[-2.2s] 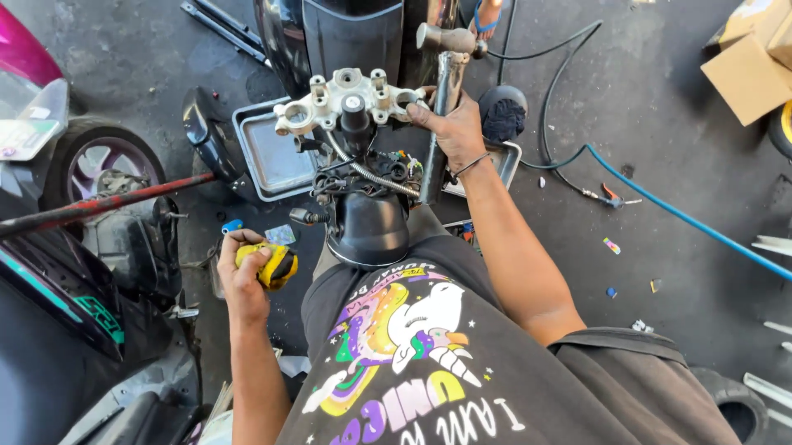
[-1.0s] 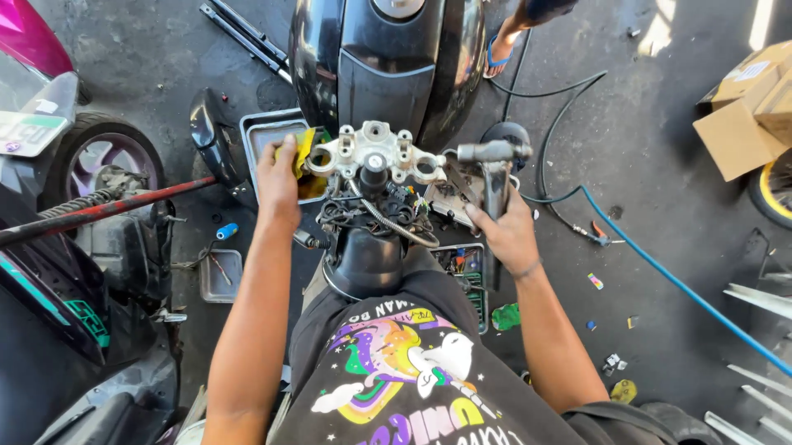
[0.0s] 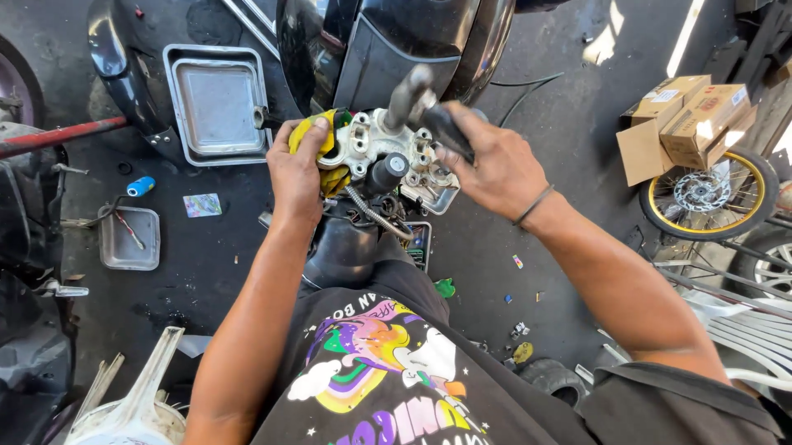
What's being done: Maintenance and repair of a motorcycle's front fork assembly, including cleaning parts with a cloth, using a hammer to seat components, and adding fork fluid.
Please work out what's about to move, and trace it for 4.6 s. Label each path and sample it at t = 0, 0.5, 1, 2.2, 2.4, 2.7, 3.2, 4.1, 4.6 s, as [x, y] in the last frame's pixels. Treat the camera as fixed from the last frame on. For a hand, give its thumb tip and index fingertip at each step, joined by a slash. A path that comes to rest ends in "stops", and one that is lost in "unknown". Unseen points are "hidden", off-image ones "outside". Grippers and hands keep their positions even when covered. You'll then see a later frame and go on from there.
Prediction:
ball-peen hammer: [433, 117] [444, 96] [446, 95] [495, 114] [462, 116] [438, 108] [439, 109] [442, 113] [435, 111]
right hand: [441, 144]/[447, 98] [446, 141]/[452, 95] [443, 140]/[449, 91] [474, 132]/[478, 107] [453, 143]/[457, 119] [440, 140]/[443, 111] [441, 137]/[445, 107] [440, 138]/[443, 102] [433, 140]/[437, 104]

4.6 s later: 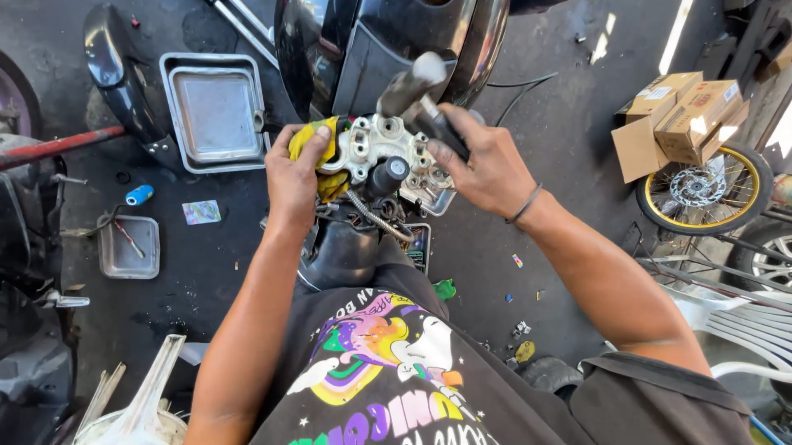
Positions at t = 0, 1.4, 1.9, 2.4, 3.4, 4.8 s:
ball-peen hammer: [433, 116] [438, 112] [446, 124] [442, 126] [435, 120] [553, 140]
yellow cloth: [319, 155] [318, 155] [319, 153] [314, 159] [316, 150] [391, 130]
silver fork triple clamp: [384, 147] [382, 149] [385, 148] [379, 154] [380, 142] [416, 150]
left hand: [322, 135]/[323, 140] [323, 136]/[323, 141] [323, 133]/[324, 138] [318, 134]/[320, 137] [319, 133]/[320, 136] [389, 149]/[393, 120]
right hand: [432, 145]/[435, 109] [440, 133]/[446, 101] [442, 144]/[447, 112] [445, 142]/[450, 113] [428, 157]/[433, 121] [533, 151]/[527, 128]

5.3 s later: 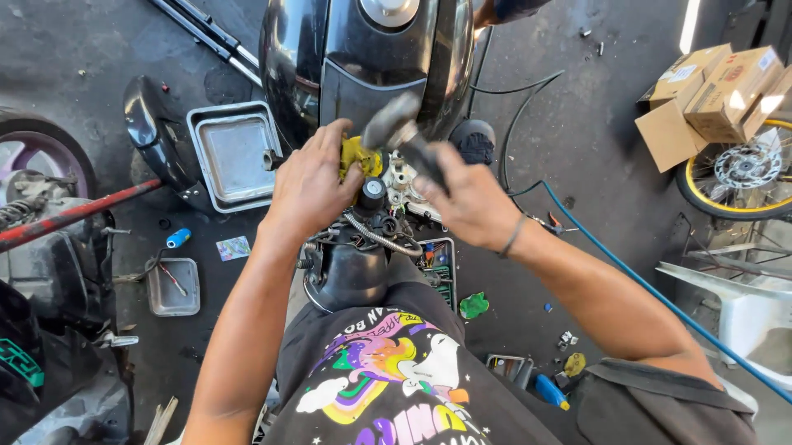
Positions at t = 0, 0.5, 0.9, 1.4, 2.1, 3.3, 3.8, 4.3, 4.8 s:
ball-peen hammer: [415, 148] [421, 127] [419, 139] [418, 114] [397, 139] [499, 218] [490, 355] [476, 366] [515, 328]
yellow cloth: [360, 156] [358, 157] [359, 158] [356, 156] [356, 161] [298, 147] [300, 144] [305, 155] [321, 180]
silver fork triple clamp: [389, 173] [388, 170] [387, 173] [388, 170] [379, 175] [365, 166] [367, 163] [376, 165] [386, 176]
left hand: [356, 168]/[351, 129] [357, 183]/[345, 132] [354, 185]/[339, 131] [356, 185]/[337, 135] [355, 188]/[323, 108] [310, 145]/[293, 143] [322, 129]/[309, 139] [330, 144]/[310, 152] [341, 164]/[324, 171]
right hand: [424, 176]/[429, 149] [425, 168]/[435, 140] [425, 167]/[438, 142] [421, 161]/[433, 137] [415, 163]/[422, 142] [476, 226]/[477, 231] [479, 339]/[472, 352] [464, 363]/[469, 372] [501, 322]/[505, 329]

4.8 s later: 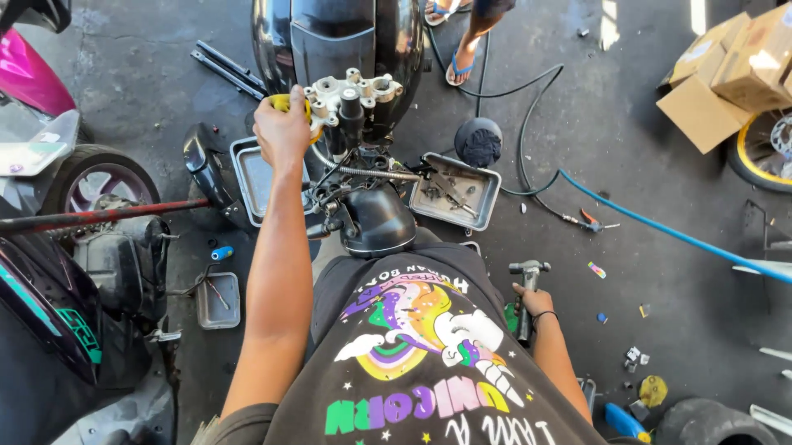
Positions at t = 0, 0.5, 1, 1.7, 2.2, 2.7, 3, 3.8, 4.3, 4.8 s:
ball-peen hammer: [527, 294] [523, 294] [522, 293] [525, 276] [526, 262] [453, 66] outside [282, 49] [294, 52] [295, 51]
yellow cloth: [288, 108] [287, 110] [301, 115] [266, 113] [310, 126] [276, 81] [309, 88] [309, 99] [316, 106] [306, 96]
silver fork triple clamp: [340, 98] [340, 97] [342, 94] [340, 100] [342, 97] [317, 83] [325, 71] [315, 67] [321, 66] [305, 53]
left hand: [300, 88]/[293, 103] [288, 95]/[283, 110] [301, 96]/[298, 113] [260, 100]/[266, 113] [295, 110]/[302, 122] [247, 71]/[281, 98] [297, 85]/[306, 104] [309, 93]/[311, 114] [317, 102]/[313, 121] [308, 91]/[305, 126]
right hand: [511, 288]/[517, 298] [508, 295]/[520, 306] [511, 293]/[515, 306] [510, 275]/[516, 285] [500, 257]/[520, 267] [436, 94]/[457, 88] [387, 23]/outside [309, 25]/[296, 15] [311, 12]/[307, 8] [318, 11]/[317, 17]

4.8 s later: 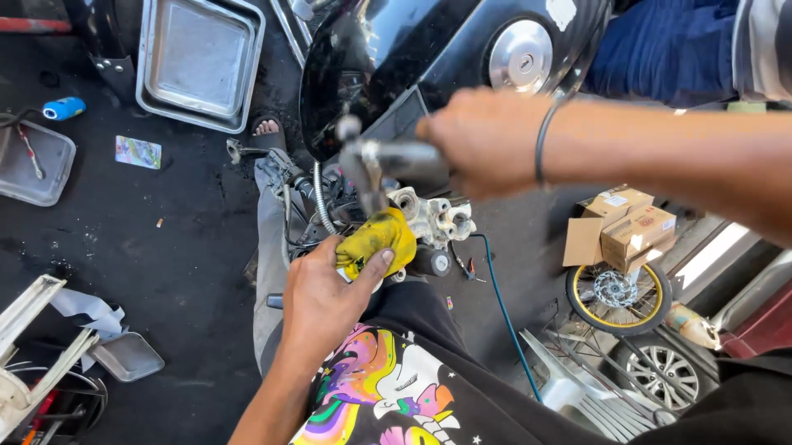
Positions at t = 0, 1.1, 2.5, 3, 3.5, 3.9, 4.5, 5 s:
ball-peen hammer: [396, 161] hidden [381, 119] [383, 102] [503, 24] [500, 102] [521, 125] [404, 173]
yellow cloth: [377, 244] [379, 240] [376, 245] [378, 247] [373, 228] [301, 177] [378, 222] [375, 235]
left hand: [387, 251]/[352, 276] [384, 258]/[357, 272] [381, 262]/[352, 275] [382, 261]/[346, 281] [366, 237]/[348, 204] [289, 228]/[276, 161] [358, 263]/[375, 216] [372, 231]/[371, 230]

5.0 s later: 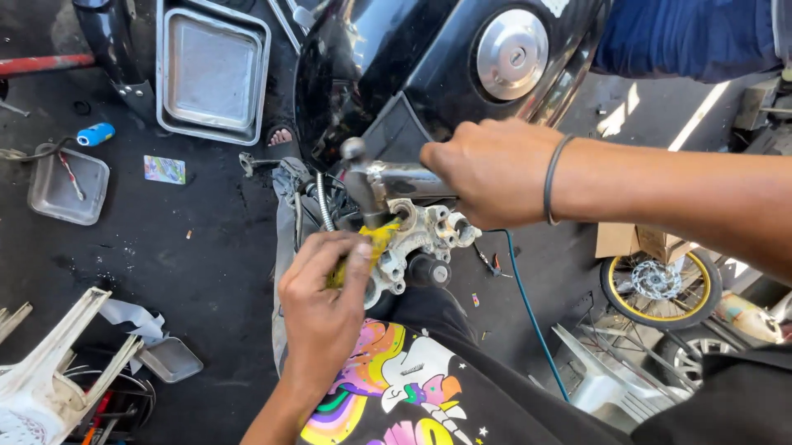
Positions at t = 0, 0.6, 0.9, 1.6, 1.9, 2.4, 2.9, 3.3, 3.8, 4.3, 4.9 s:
ball-peen hammer: [398, 180] [416, 162] [397, 189] [417, 80] [427, 21] [375, 122] [366, 103] [359, 33] [395, 149] [559, 66] [524, 257]
yellow cloth: [369, 247] [366, 249] [364, 252] [370, 249] [372, 249] [371, 251] [373, 254] [372, 253] [375, 247] [279, 209] [364, 307]
silver fork triple clamp: [413, 235] [397, 238] [399, 237] [409, 232] [413, 229] [413, 227] [415, 230] [416, 231] [412, 229] [399, 247] [394, 248]
left hand: [364, 244]/[365, 242] [378, 255]/[368, 244] [380, 256]/[375, 242] [386, 255]/[346, 293] [386, 259]/[348, 294] [383, 259]/[345, 294] [382, 262]/[351, 295] [385, 262]/[352, 295] [386, 257]/[352, 287] [300, 232]/[292, 222] [386, 305]/[350, 297]
right hand: [470, 193]/[450, 170] [487, 173]/[469, 148] [467, 171]/[456, 158] unknown

